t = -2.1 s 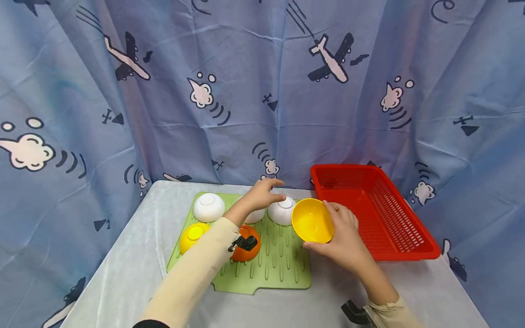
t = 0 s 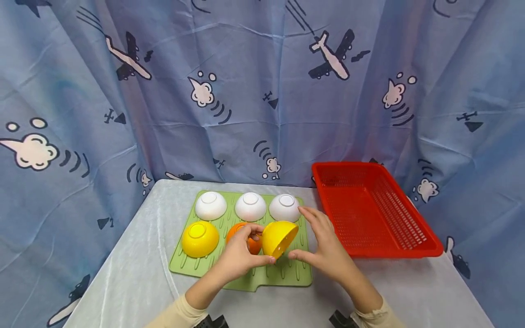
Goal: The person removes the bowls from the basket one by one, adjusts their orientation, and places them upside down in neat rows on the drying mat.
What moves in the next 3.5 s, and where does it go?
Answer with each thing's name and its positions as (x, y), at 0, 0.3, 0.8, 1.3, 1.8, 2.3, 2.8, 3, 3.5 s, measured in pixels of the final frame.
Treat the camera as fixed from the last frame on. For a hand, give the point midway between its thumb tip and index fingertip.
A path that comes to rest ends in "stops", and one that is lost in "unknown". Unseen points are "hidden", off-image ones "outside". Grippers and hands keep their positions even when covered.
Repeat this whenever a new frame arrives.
left hand: (279, 244) (281, 249) (280, 250) (282, 245) (278, 239) (283, 230) (282, 235) (282, 237) (284, 239)
right hand: (301, 232) (301, 234) (297, 244) (297, 242) (296, 239) (302, 235) (301, 240) stops

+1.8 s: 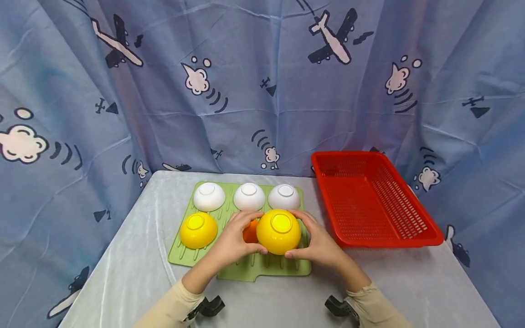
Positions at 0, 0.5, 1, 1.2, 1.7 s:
left hand: (277, 232) (282, 222) (281, 227) (281, 229) (283, 231)

